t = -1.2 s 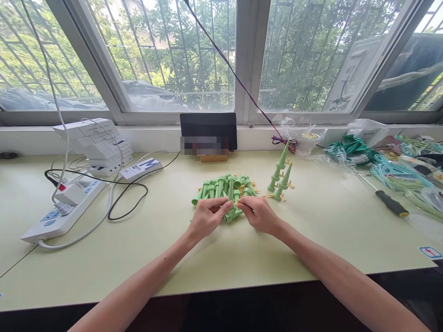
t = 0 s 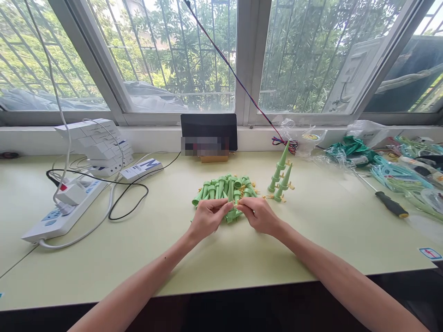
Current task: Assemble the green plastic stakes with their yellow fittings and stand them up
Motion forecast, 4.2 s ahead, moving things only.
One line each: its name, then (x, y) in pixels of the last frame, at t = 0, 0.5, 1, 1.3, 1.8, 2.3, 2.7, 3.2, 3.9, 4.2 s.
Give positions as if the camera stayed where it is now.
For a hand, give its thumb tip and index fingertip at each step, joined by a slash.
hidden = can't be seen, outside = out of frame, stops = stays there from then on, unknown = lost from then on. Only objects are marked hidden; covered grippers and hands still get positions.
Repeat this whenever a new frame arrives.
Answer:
left hand: (232, 205)/(227, 219) (233, 205)/(234, 209) (233, 205)/(233, 209) (233, 205)/(225, 220) (234, 206)/(230, 214) (233, 205)/(223, 220) stops

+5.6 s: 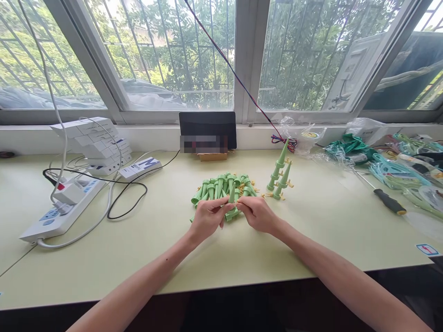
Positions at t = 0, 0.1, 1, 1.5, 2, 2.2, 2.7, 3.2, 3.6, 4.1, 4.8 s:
green plastic stake: (232, 193) (231, 193) (224, 187) (217, 185) (217, 184) (218, 184) (220, 184) (241, 214) (239, 225) stops
yellow valve fitting: (236, 204) (235, 204) (232, 196) (226, 192) (226, 192) (227, 192) (228, 193) (246, 219) (243, 230) (246, 235) (246, 235)
left hand: (232, 205)/(226, 217) (232, 203)/(223, 217) (228, 194)/(227, 202) (223, 190)/(221, 197) (224, 190)/(221, 196) (224, 190)/(222, 196) (227, 193)/(223, 197) (244, 218)/(239, 219) (241, 224)/(241, 220) (241, 217)/(239, 222) (235, 209)/(235, 214)
right hand: (238, 204)/(248, 213) (238, 204)/(248, 212) (240, 197)/(241, 208) (254, 183)/(253, 189) (263, 188)/(256, 188) (262, 192)/(256, 192) (264, 197)/(259, 197) (262, 197)/(261, 200) (263, 197)/(261, 199) (263, 197)/(261, 200) (260, 191)/(259, 194)

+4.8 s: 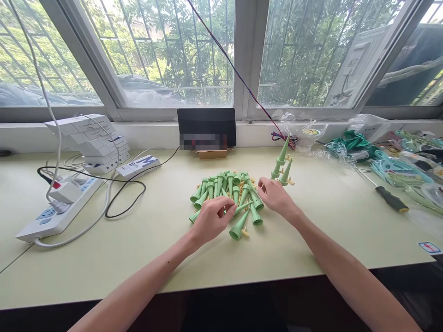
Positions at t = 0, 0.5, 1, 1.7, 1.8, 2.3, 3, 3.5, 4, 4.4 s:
small yellow screw fitting: (258, 188) (242, 199) (237, 205) (235, 199) (235, 199) (233, 201) (233, 200) (241, 195) stops
left hand: (235, 207)/(235, 213) (237, 210)/(236, 212) (239, 211)/(236, 214) (233, 204)/(236, 207) (233, 203)/(234, 207) (232, 200)/(230, 210) (233, 200)/(230, 211) (239, 216)/(237, 220) (246, 232)/(239, 228) (243, 237)/(242, 231)
right hand: (260, 188)/(259, 192) (242, 196)/(242, 203) (236, 201)/(237, 206) (237, 199)/(237, 202) (236, 199)/(238, 204) (234, 204)/(235, 211) (234, 203)/(236, 209) (241, 195)/(244, 201) stops

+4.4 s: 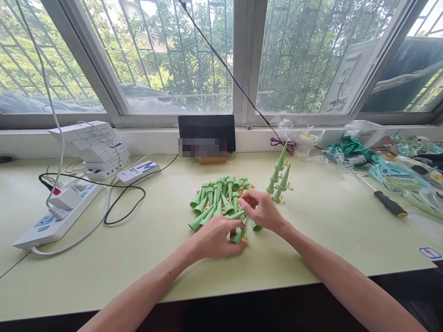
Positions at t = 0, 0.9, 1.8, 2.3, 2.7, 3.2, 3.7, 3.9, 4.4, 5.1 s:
green plastic stake: (239, 232) (227, 196) (221, 189) (224, 189) (226, 191) stops
yellow valve fitting: (246, 242) (234, 195) (229, 195) (231, 197) (233, 199) stops
small yellow screw fitting: (240, 200) (246, 189) (237, 194) (238, 196) stops
left hand: (243, 244)/(242, 237) (229, 198)/(227, 195) (231, 200)/(229, 199) (233, 204)/(229, 200) stops
right hand: (241, 202)/(244, 208) (248, 191)/(246, 193) (242, 197)/(239, 196) (240, 198)/(239, 196) (239, 200)/(238, 200) (239, 201)/(238, 200) (238, 200)/(239, 203) (239, 199)/(239, 204) (237, 203)/(236, 199) (239, 200)/(238, 205)

